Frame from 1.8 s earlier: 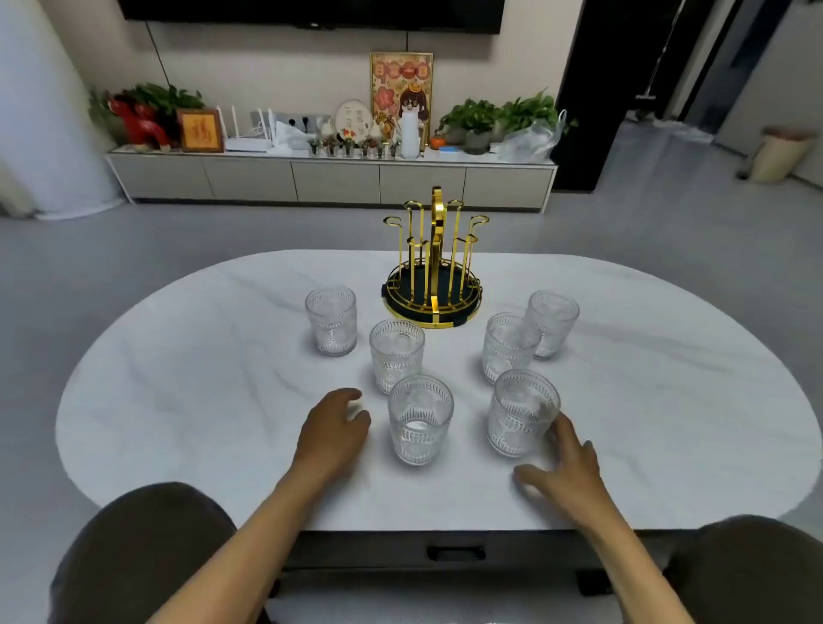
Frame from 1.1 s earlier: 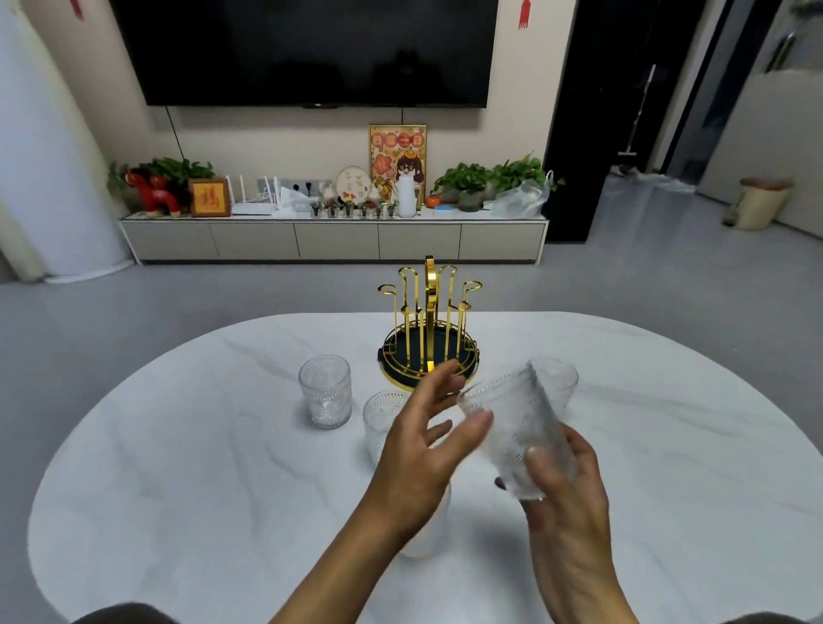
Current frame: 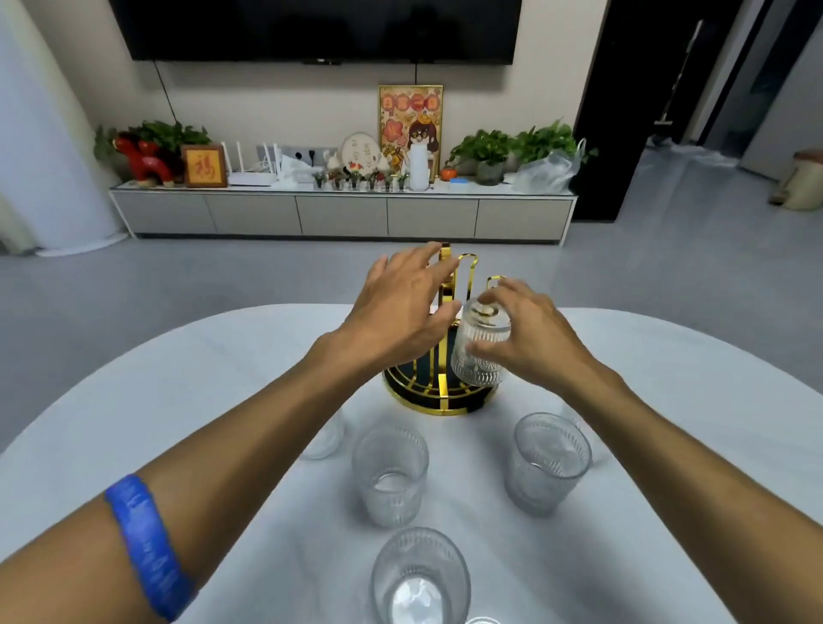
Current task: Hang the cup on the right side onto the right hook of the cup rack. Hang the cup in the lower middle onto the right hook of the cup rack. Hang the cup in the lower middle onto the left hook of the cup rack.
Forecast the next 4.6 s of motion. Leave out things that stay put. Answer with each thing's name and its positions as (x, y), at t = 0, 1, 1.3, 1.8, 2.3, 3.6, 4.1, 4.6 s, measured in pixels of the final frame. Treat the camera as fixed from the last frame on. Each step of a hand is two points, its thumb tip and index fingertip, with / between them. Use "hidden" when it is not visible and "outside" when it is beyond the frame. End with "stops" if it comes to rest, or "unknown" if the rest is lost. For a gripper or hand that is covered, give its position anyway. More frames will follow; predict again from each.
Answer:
clear ribbed glass cup: (420, 582) (549, 350) (544, 244) (506, 302) stops
clear ribbed glass cup: (391, 475) (391, 475) (391, 475) (391, 475) (391, 475) (376, 364) (403, 300) (413, 349)
left hand: (460, 298)/(458, 260) (542, 383)/(523, 290) (463, 256)/(459, 237) (458, 265)/(454, 236) (338, 357)/(336, 334) (351, 351)/(341, 322) (427, 310)/(391, 252) (436, 349)/(401, 297)
right hand: (468, 344)/(479, 306) (600, 311)/(563, 312) (535, 243)/(550, 201) (500, 315)/(492, 276) (405, 440)/(412, 381) (448, 350)/(446, 331) (442, 270)/(432, 250) (442, 270)/(434, 251)

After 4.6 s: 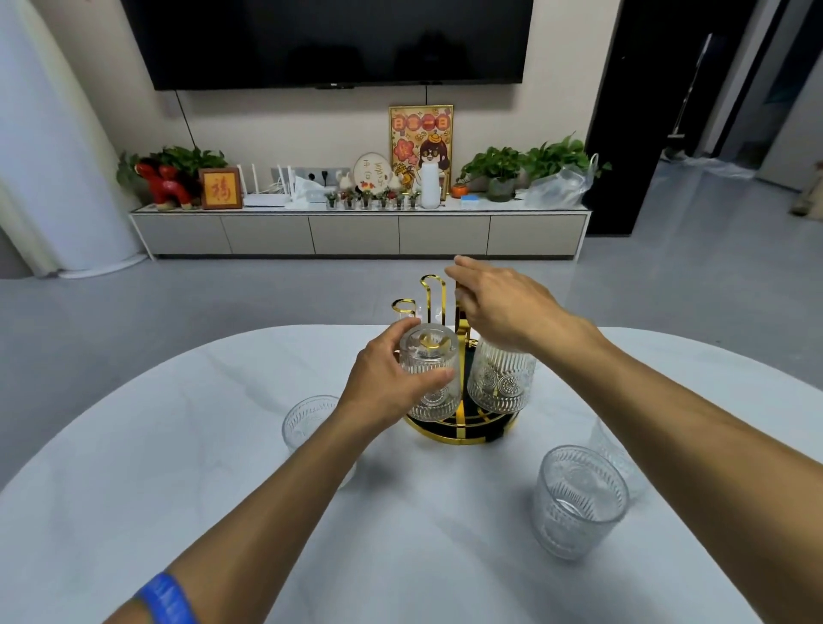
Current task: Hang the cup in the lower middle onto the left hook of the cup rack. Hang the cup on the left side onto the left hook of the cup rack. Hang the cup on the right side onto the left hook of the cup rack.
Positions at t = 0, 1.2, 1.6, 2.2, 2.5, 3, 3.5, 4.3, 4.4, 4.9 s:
clear ribbed glass cup: (315, 435) (339, 519) (364, 437) (366, 282) (388, 283) (397, 320) (396, 321) (404, 328) stops
clear ribbed glass cup: (577, 502) (577, 502) (577, 502) (577, 502) (577, 502) (577, 502) (577, 502) (568, 516) (549, 485) (443, 364)
left hand: (455, 372)/(418, 316) (375, 543)/(348, 376) (326, 436)/(359, 404) (363, 265)/(342, 256) (402, 273)/(361, 247) (418, 325)/(386, 292) (416, 333)/(387, 300) (430, 435)/(427, 415) (459, 422)/(455, 417) (408, 331)/(414, 330)
right hand: (460, 288)/(451, 268) (312, 530)/(371, 389) (398, 458)/(411, 389) (453, 275)/(460, 269) (453, 275)/(458, 268) (452, 278)/(458, 263) (450, 279)/(456, 263) (535, 505)/(558, 443) (536, 462)/(562, 420) (509, 315)/(478, 328)

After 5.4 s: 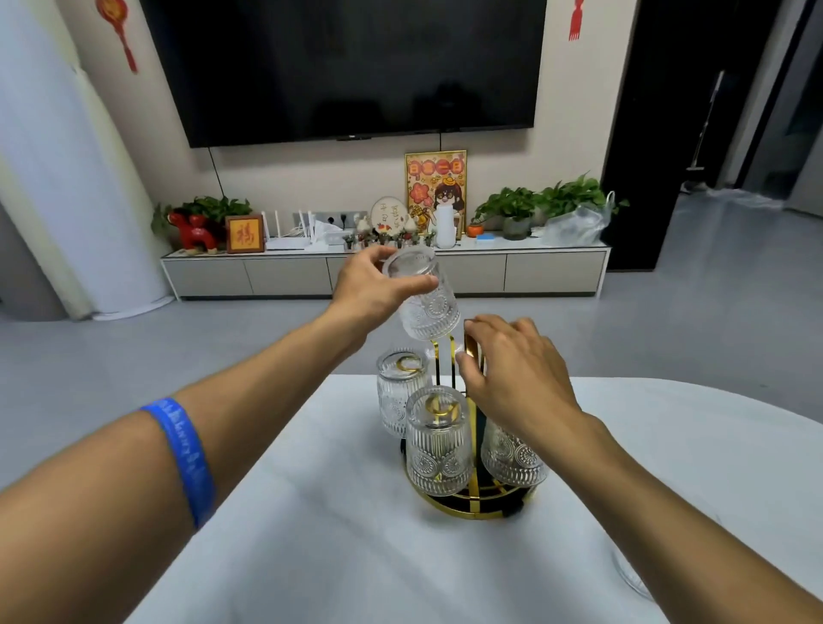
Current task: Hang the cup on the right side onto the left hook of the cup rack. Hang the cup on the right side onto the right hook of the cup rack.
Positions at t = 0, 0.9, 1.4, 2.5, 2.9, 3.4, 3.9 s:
clear ribbed glass cup: (422, 293) (436, 351) (443, 354) stops
clear ribbed glass cup: (639, 566) (639, 566) (639, 566) (608, 477) (614, 330) (501, 304) (494, 347)
left hand: (440, 282)/(402, 253) (456, 350)/(420, 329) (516, 448)/(495, 384) (589, 466)/(550, 388) (478, 363)/(474, 325) (481, 363)/(476, 338) (482, 363)/(474, 342)
right hand: (461, 348)/(468, 330) (459, 350)/(468, 330) (686, 570)/(731, 484) (670, 505)/(623, 459) (634, 315)/(661, 298) (481, 311)/(505, 278) (482, 353)/(501, 331)

